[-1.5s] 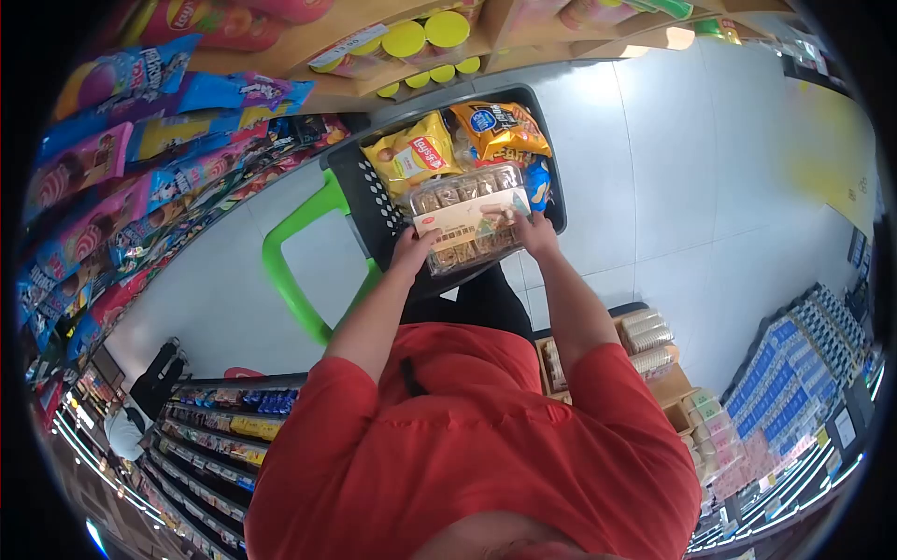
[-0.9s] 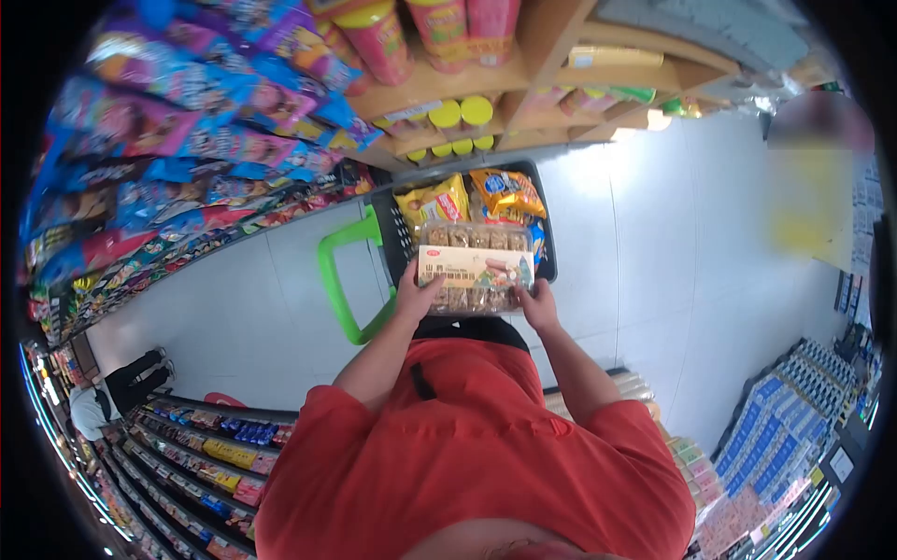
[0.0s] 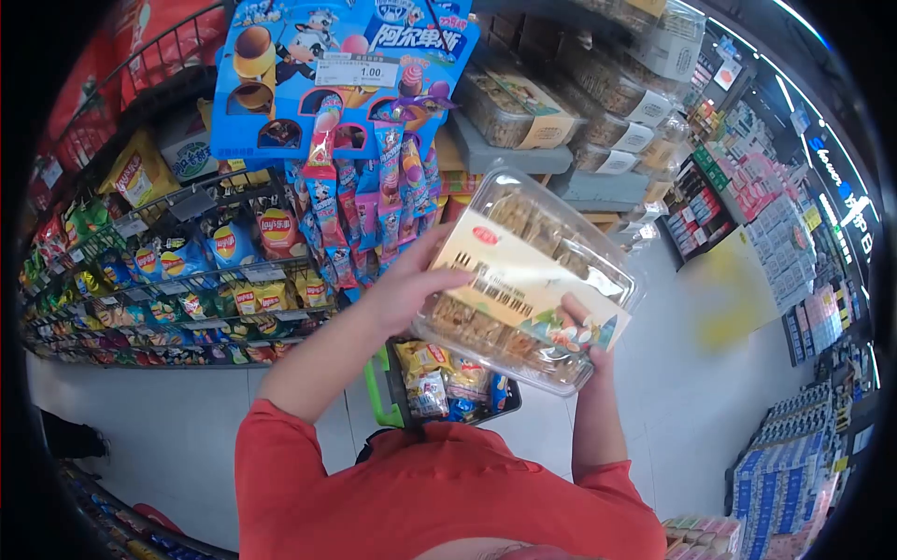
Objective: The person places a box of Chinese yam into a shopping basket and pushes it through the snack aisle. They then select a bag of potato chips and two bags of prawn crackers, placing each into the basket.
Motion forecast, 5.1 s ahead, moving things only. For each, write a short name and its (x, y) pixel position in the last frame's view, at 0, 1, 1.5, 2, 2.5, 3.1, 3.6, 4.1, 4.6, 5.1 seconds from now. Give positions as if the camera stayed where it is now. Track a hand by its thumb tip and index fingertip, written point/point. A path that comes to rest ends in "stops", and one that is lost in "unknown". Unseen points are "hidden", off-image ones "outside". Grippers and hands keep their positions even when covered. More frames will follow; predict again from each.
clear plastic box of yam snacks: (527, 280) (560, 97) (547, 79) (542, 84) (542, 84) (542, 84) (542, 84) hidden hidden hidden
black shopping basket with green handle: (451, 384) (451, 384) (451, 384) (451, 384) (451, 384) (450, 375) (451, 378) (446, 381) (450, 374) (432, 375)
left hand: (466, 272)/(468, 228) (543, 50)/(503, 52) (540, 101)/(495, 61) (437, 377)/(423, 347) (377, 413)/(350, 396) (392, 400)/(389, 391) (391, 400)/(386, 394) (386, 410)/(382, 389) (373, 384)/(379, 377) (346, 386)/(351, 380)
right hand: (588, 358)/(558, 305) (585, 142)/(589, 132) (545, 161)/(575, 118) (513, 410)/(505, 399) (504, 423)/(510, 421) (467, 507)/(473, 517) (442, 520)/(446, 524) (435, 525)/(435, 526) (394, 420)/(409, 419) (345, 404)/(360, 400)

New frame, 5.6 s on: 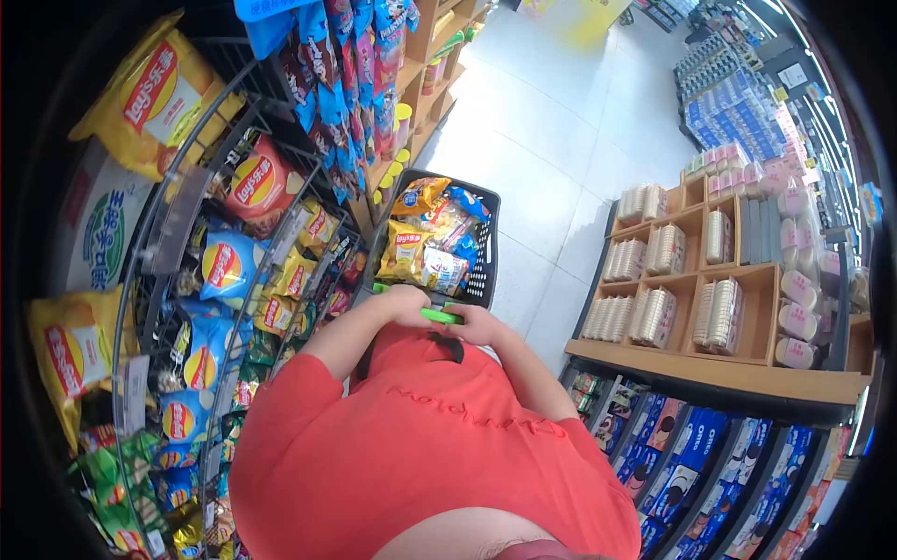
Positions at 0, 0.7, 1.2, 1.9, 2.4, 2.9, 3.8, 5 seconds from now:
black shopping basket with green handle: (439, 241) (429, 277) (422, 261) (431, 281) (431, 284) (429, 281) stops
left hand: (434, 331)/(418, 316) (420, 380)/(410, 365) (414, 364)/(409, 348) (403, 374)/(397, 354) stops
right hand: (445, 330)/(444, 316) (437, 377)/(443, 362) (431, 359)/(439, 347) (425, 378)/(430, 363) stops

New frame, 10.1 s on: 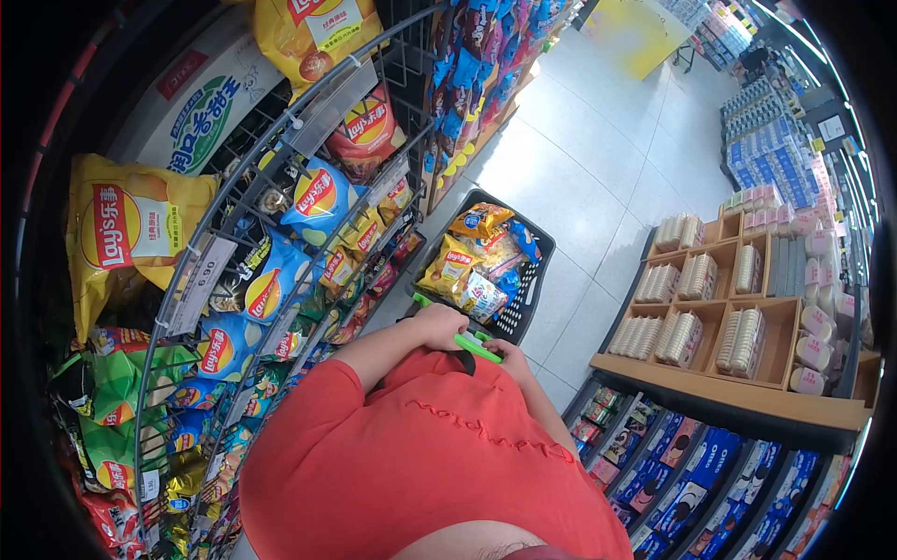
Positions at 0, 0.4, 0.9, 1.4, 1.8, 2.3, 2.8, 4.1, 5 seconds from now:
black shopping basket with green handle: (485, 265) (485, 264) (483, 266) (489, 268) (492, 281) (487, 299) (468, 316) (413, 392) (390, 462)
left hand: (461, 350)/(457, 333) (460, 353)/(456, 333) (462, 351)/(456, 333) (458, 350)/(454, 333) (446, 356)/(440, 342) (433, 376)/(432, 363) (432, 384)/(428, 368) (390, 449)/(390, 436) (378, 509)/(371, 497)

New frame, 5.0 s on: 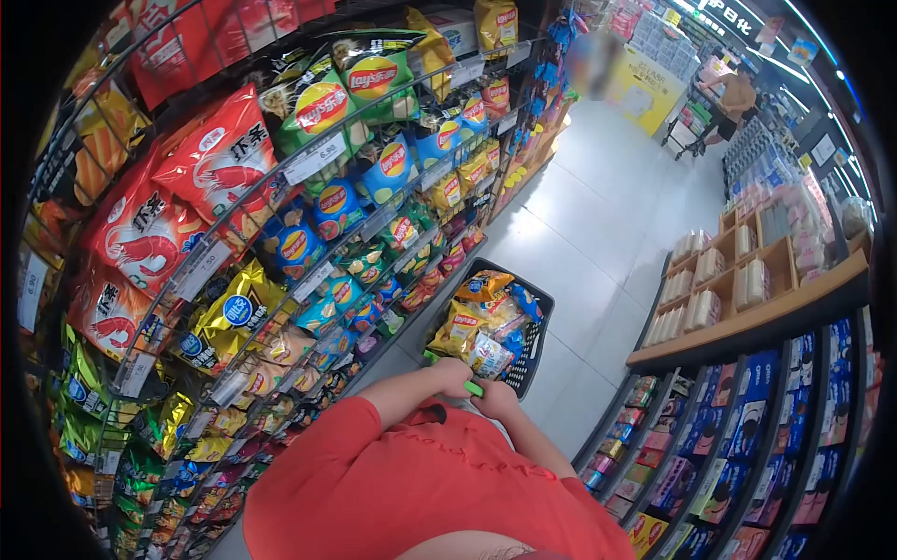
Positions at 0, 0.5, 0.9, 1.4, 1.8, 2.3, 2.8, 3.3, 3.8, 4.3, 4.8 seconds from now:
black shopping basket with green handle: (491, 328) (467, 344) (450, 358) (444, 371) stops
left hand: (466, 395)/(458, 385) (431, 401)/(434, 390) (410, 420)/(413, 408) (410, 444)/(405, 428) (417, 444)/(412, 432) (422, 454)/(414, 438) stops
right hand: (471, 397)/(478, 391) (443, 409)/(449, 404) (421, 430)/(428, 425) (417, 445)/(428, 440) (428, 449)/(432, 442) (434, 451)/(438, 441) stops

